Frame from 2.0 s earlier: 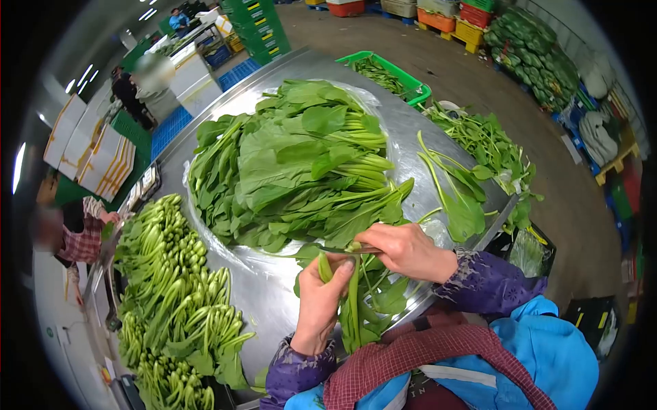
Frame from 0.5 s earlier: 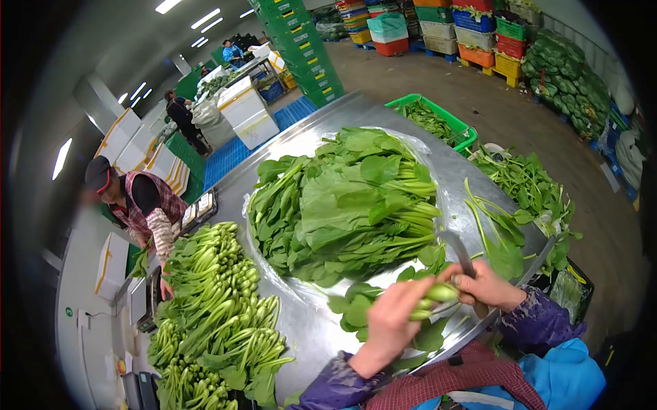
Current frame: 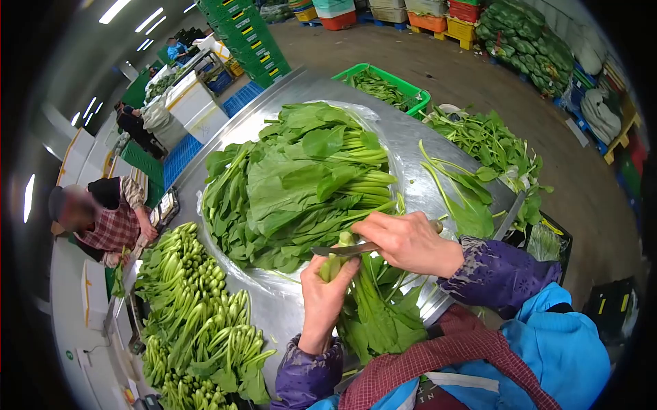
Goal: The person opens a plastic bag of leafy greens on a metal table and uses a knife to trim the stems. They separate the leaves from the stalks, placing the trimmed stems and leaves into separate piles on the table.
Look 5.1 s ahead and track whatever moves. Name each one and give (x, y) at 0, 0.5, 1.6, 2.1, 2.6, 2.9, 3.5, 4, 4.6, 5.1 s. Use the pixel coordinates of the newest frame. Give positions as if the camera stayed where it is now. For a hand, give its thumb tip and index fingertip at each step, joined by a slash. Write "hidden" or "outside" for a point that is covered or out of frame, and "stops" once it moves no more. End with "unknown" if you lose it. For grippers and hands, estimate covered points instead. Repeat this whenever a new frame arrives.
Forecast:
curved knife: (354, 249) (365, 214) (388, 240) (437, 186) (495, 114) (362, 255) (390, 173) (405, 232) (368, 288) (412, 213)
bunch of leafy greens: (364, 302) (367, 302) (312, 290) (323, 289) (301, 318) (335, 301) (305, 304) (304, 302) (352, 318) (365, 307)
left hand: (355, 262)/(350, 256) (352, 260)/(338, 237) (233, 273)/(240, 257) (274, 265)/(275, 247) (300, 288)/(303, 275) (347, 284)/(352, 271) (319, 287)/(312, 286) (355, 303)/(349, 286) (350, 275)/(349, 272) (379, 297)/(369, 277)
right hand: (380, 242)/(362, 229) (355, 252)/(355, 247) (373, 267)/(363, 263) (410, 213)/(401, 212) (479, 115)/(479, 94) (368, 283)/(349, 255) (390, 185)/(389, 173) (390, 260)/(384, 251) (386, 279)/(371, 263) (413, 220)/(409, 215)

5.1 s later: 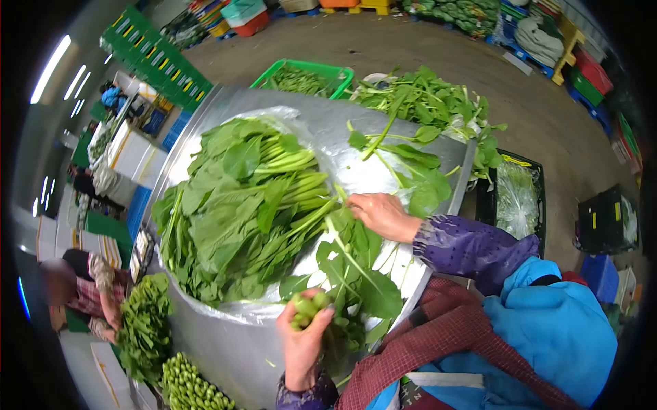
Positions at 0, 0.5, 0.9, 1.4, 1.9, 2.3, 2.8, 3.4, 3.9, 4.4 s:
curved knife: (351, 204) hidden hidden hidden (357, 176) (323, 175) (323, 244) (327, 246) (313, 169) (301, 145)
bunch of leafy greens: (323, 323) (331, 305) (371, 300) (372, 305) (271, 360) (247, 353) (237, 344) (295, 345) (260, 353) (253, 339)
left hand: (334, 309)/(318, 291) (317, 306)/(304, 288) (339, 313)/(331, 281) (348, 318)/(335, 288) (225, 361)/(201, 327) (237, 354)/(211, 326) (312, 316)/(304, 299) (336, 330)/(319, 310) (271, 342)/(229, 303) (269, 335)/(239, 301)
right hand: (355, 211)/(349, 207) (323, 224)/(326, 219) (346, 282)/(344, 270) (362, 246)/(365, 248) (350, 198)/(347, 193) (323, 187)/(316, 170) (318, 291)/(304, 276) (323, 263)/(312, 246) (317, 184)/(312, 175) (283, 158)/(285, 163)

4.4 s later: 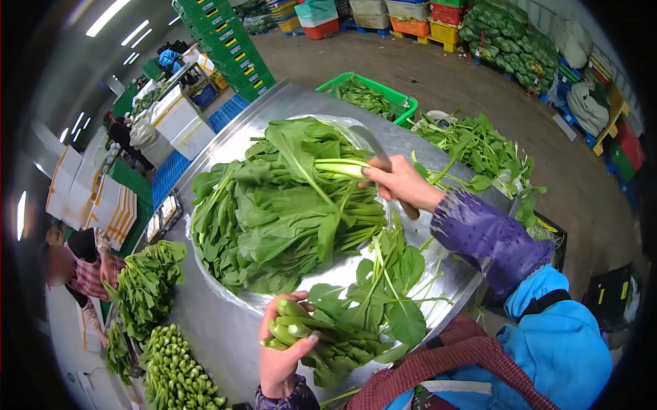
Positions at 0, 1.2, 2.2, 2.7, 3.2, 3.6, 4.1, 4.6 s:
curved knife: (385, 164) (400, 249) (415, 207) (410, 209) (393, 226) (378, 240) (376, 298) (385, 232)
bunch of leafy greens: (318, 338) (326, 339) (295, 355) (152, 302) (196, 316) (200, 324) stops
bunch of leafy greens: hidden hidden hidden hidden hidden (332, 287) (374, 327) (348, 326)
left hand: (318, 336)/(291, 297) (370, 331)/(354, 298) (272, 370)/(243, 315) (164, 302)/(144, 287) (224, 317)/(199, 291) (295, 295)/(296, 284) (379, 305)/(381, 304) (355, 305)/(354, 304)
right hand: (366, 171)/(364, 176) (381, 266)/(365, 269) (402, 219)/(394, 217) (397, 221)/(393, 222) (379, 243)/(377, 231) (367, 259)/(371, 257) (396, 296)/(384, 283) (394, 249)/(392, 240)

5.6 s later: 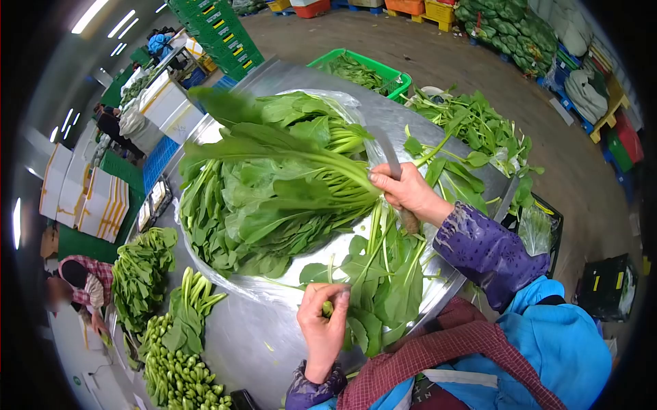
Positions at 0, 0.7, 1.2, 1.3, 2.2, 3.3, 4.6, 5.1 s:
curved knife: (393, 169) (369, 274) (378, 244) (374, 248) (380, 227) (372, 294) (395, 243) (375, 189)
bunch of leafy greens: (335, 318) (354, 313) (359, 307) (358, 307) (285, 308) (285, 312) (327, 301) (362, 308)
left hand: (347, 295)/(342, 288) (361, 288)/(351, 283) (365, 289)/(370, 280) (369, 293)/(368, 283) (338, 298)/(339, 274) (316, 295)/(312, 279) (372, 300)/(373, 275) (383, 298)/(372, 281)
right hand: (369, 175)/(368, 183) (381, 263)/(368, 255) (368, 274)/(362, 267) (365, 280)/(365, 273) (364, 259)/(366, 262) (373, 311)/(374, 300) (377, 273)/(387, 275) (399, 260)/(392, 255)

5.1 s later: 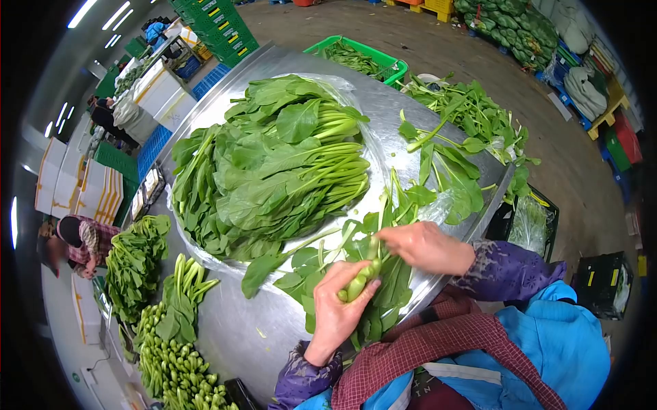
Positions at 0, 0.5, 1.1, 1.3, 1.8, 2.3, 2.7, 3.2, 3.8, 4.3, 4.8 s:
curved knife: (368, 170) (355, 140) (401, 176) (403, 212) (375, 254) (360, 151) (388, 150) (390, 231) (384, 231) (384, 208) (384, 187)
bunch of leafy greens: (354, 292) (277, 339) (291, 290) (312, 275) (376, 303) (314, 322) (279, 308) (364, 300) (369, 299) (282, 315) (311, 303)
left hand: (376, 282)/(364, 264) (184, 343)/(181, 331) (335, 295)/(332, 277) (364, 287)/(371, 268) (390, 293)/(380, 281) (283, 328)/(273, 269) (292, 297)/(274, 284) (374, 288)/(363, 268) (376, 294)/(366, 276) (242, 311)/(207, 259) (348, 299)/(340, 275)
right hand: (392, 243)/(385, 237) (361, 147)/(361, 138) (376, 203)/(380, 199) (384, 255)/(385, 246) (388, 244)/(377, 232) (366, 158)/(360, 142) (372, 174)/(370, 165) (389, 239)/(378, 217) (368, 255)/(365, 246) (383, 188)/(380, 176) (365, 206)/(372, 203)

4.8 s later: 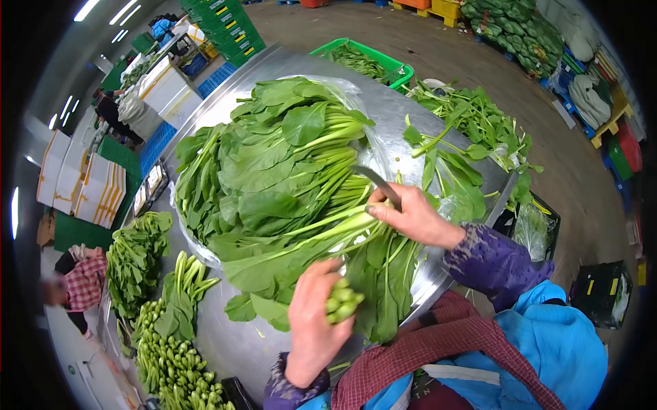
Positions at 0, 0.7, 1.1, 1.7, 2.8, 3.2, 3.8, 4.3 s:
curved knife: (388, 192) (397, 183) (402, 179) (431, 162) (389, 230) (382, 225) (370, 218) (325, 263)
bunch of leafy greens: (313, 304) (340, 301) (298, 293) (281, 323) (351, 300) (351, 300) (226, 329) (172, 324)
small heap of loose leaves: (378, 279) (378, 279) (378, 279) (378, 279) (378, 279) (378, 279) (378, 279) (337, 289)
left hand: (349, 302)/(343, 278) (369, 300)/(357, 282) (267, 323)/(238, 279) (248, 317)/(209, 263) (372, 292)/(364, 264) (367, 293)/(359, 268) (263, 289)/(246, 236) (136, 332)/(123, 326)
right hand: (369, 210)/(376, 208) (380, 234)/(360, 222) (394, 192)/(390, 189) (413, 178)/(411, 178) (365, 246)/(362, 230) (376, 215)/(361, 204) (338, 237)/(325, 220) (323, 287)/(319, 275)

